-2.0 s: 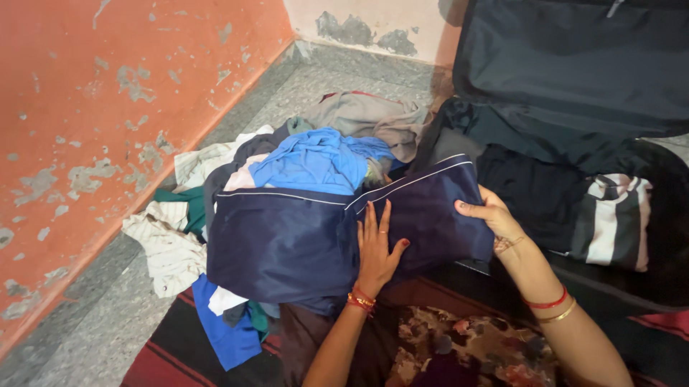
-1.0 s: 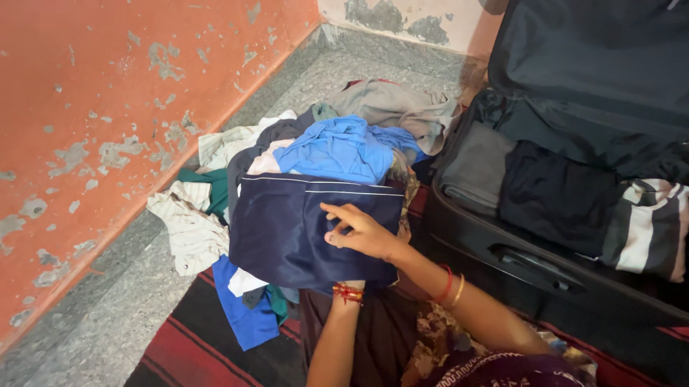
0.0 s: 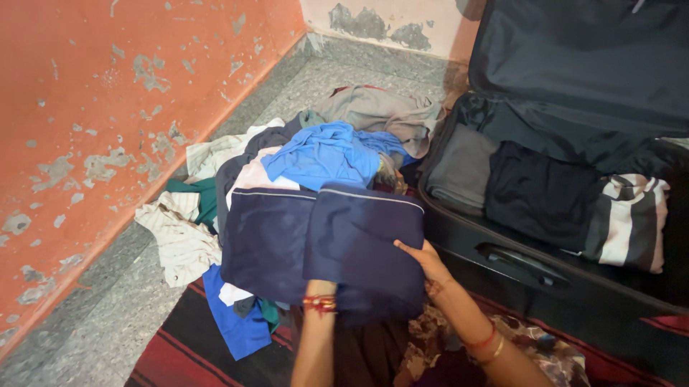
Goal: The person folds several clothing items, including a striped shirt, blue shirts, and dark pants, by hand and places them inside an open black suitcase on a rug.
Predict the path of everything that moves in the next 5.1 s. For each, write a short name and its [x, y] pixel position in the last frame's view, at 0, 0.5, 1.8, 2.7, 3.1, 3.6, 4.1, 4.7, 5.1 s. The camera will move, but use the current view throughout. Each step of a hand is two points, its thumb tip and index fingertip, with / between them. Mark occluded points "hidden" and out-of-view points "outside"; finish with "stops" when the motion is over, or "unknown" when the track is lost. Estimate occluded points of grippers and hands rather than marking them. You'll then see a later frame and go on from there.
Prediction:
navy pants with white piping: [328, 249] [336, 263] [341, 292] [332, 294] [367, 295] [528, 252] [634, 207] [621, 215] [616, 215]
left hand: [327, 231]/[334, 216] [339, 254]/[327, 230] [286, 274]/[321, 263] [295, 261]/[301, 255] [330, 260]/[318, 242] [441, 217]/[454, 215] [575, 176]/[556, 148] [573, 202]/[557, 163] [590, 217]/[575, 179]
right hand: [396, 241]/[390, 235] [409, 260]/[394, 255] [328, 290]/[338, 246] [360, 280]/[362, 263] [389, 284]/[387, 245] [580, 216]/[577, 169] [684, 191]/outside [678, 220]/[674, 187] [615, 230]/[638, 190]

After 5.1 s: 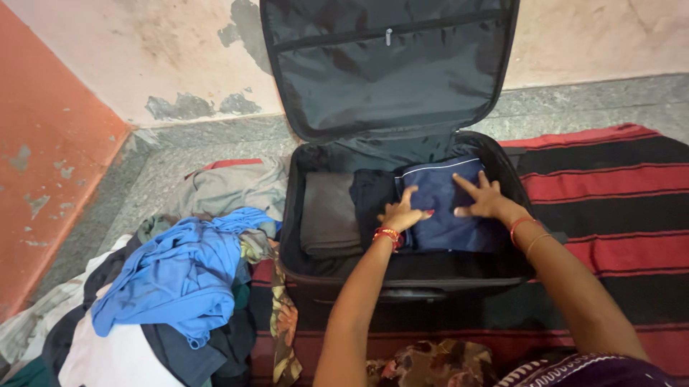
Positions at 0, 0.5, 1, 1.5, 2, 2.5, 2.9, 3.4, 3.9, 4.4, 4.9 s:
navy pants with white piping: [447, 206] [450, 208] [450, 206] [450, 201] [445, 206] [456, 202] [448, 201] [431, 215] stops
light blue shirt: [178, 275] [178, 275] [178, 275] [178, 275] [178, 275] [178, 275] [178, 275] [178, 275] [181, 273] [217, 290] [265, 296]
left hand: [433, 213]/[412, 185] [444, 220]/[430, 178] [443, 243]/[438, 179] [439, 244]/[435, 188] [429, 247]/[435, 182] [428, 242]/[424, 204] [417, 249]/[414, 216] [248, 242]/[235, 223] [162, 262]/[157, 260] [277, 295]/[279, 285] [253, 300]/[248, 288]
right hand: [456, 214]/[456, 176] [460, 222]/[450, 179] [464, 235]/[452, 177] [466, 233]/[450, 181] [458, 243]/[446, 185] [426, 240]/[414, 196] [424, 243]/[415, 203] [382, 253]/[369, 231] [347, 263]/[342, 254] [291, 309]/[280, 262] [310, 321]/[312, 315]

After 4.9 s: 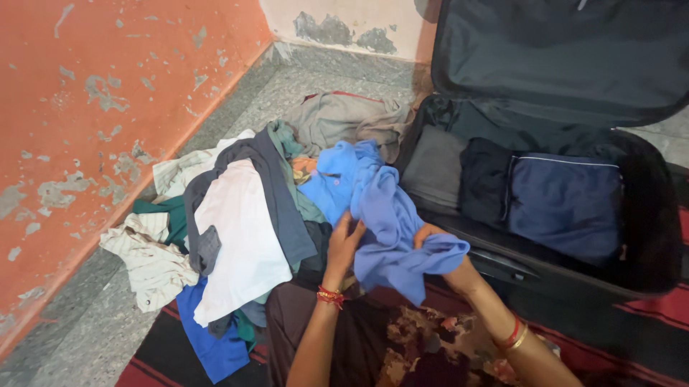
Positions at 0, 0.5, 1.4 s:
light blue shirt: [379, 218] [387, 232] [387, 252]
left hand: [364, 219]/[359, 208] [414, 260]/[423, 231] [365, 216]/[343, 208]
right hand: [418, 253]/[419, 250] [452, 296]/[434, 261] [429, 304]/[418, 264]

